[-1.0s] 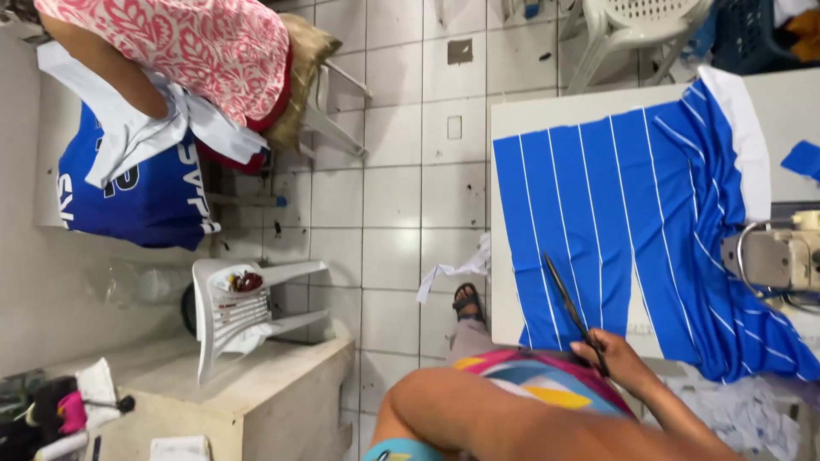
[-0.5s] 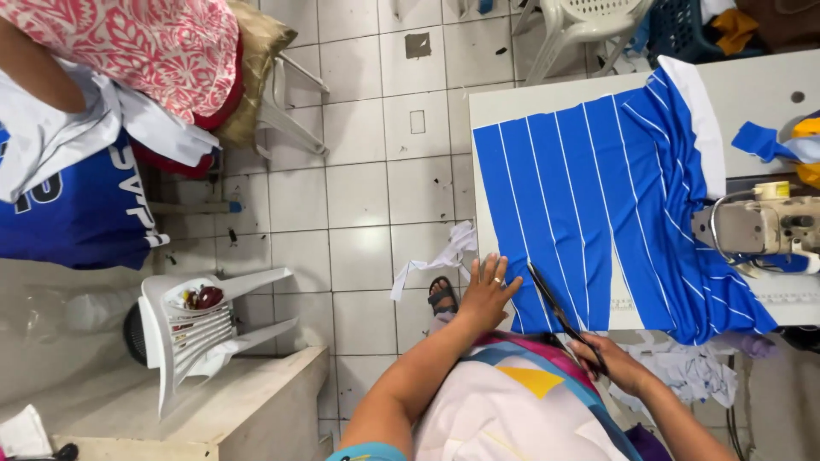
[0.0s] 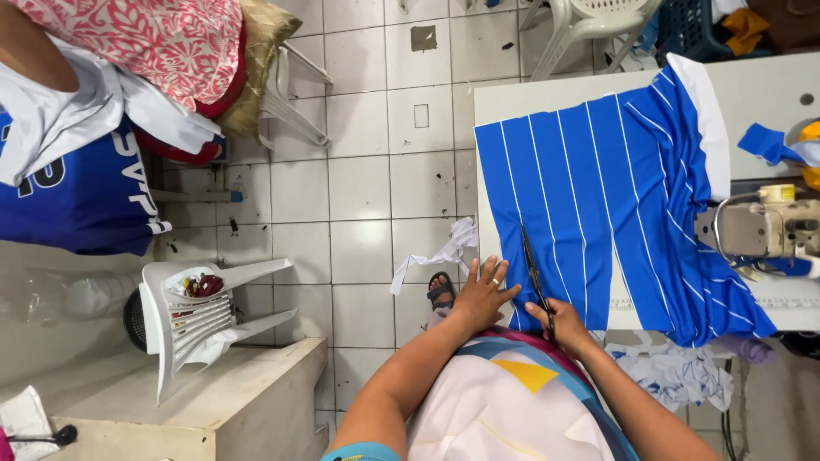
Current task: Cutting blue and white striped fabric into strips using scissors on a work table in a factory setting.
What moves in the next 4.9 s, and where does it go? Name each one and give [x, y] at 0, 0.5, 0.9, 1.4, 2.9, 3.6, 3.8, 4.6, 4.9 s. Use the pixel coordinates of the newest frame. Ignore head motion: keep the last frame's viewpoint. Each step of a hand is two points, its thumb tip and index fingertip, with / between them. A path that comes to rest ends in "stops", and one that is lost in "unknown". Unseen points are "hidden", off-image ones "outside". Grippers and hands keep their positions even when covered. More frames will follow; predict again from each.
large black scissors: [536, 282] [531, 248] [527, 221] [518, 186] [565, 269] [560, 225] [556, 214] [547, 129] [600, 253]
left hand: [502, 318]/[519, 289] [503, 317]/[519, 290] [501, 313]/[518, 290] [496, 306]/[516, 284] [521, 317]/[540, 290] [521, 309]/[540, 289] [519, 306]/[538, 288] [515, 304]/[533, 285] [540, 306]/[562, 275]
right hand: [524, 303]/[540, 321] [520, 261]/[534, 280] [513, 236]/[530, 253] [502, 200]/[521, 217] [546, 292]/[565, 313] [544, 244]/[562, 263] [542, 235]/[561, 251] [535, 150]/[551, 171] [597, 276]/[610, 298]

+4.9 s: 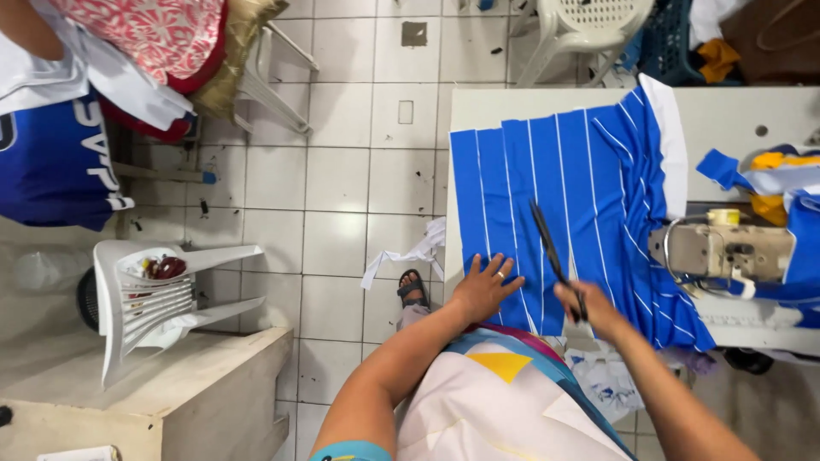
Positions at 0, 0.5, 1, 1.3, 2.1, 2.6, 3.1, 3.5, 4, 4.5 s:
large black scissors: [556, 262] [553, 288] [548, 250] [549, 228] [540, 174] [588, 259] [584, 274] [580, 242] [574, 218] [569, 191]
left hand: [497, 310]/[521, 281] [508, 321]/[526, 289] [509, 322]/[526, 291] [509, 319]/[526, 291] [505, 319]/[522, 292] [528, 313]/[546, 281] [535, 320]/[552, 287] stops
right hand: [552, 285]/[562, 307] [534, 309]/[549, 330] [532, 272]/[550, 290] [534, 247]/[550, 267] [521, 195]/[541, 213] [586, 286]/[589, 306] [568, 296]/[582, 318] [558, 262]/[575, 283] [557, 240]/[574, 258] [553, 210]/[568, 227]

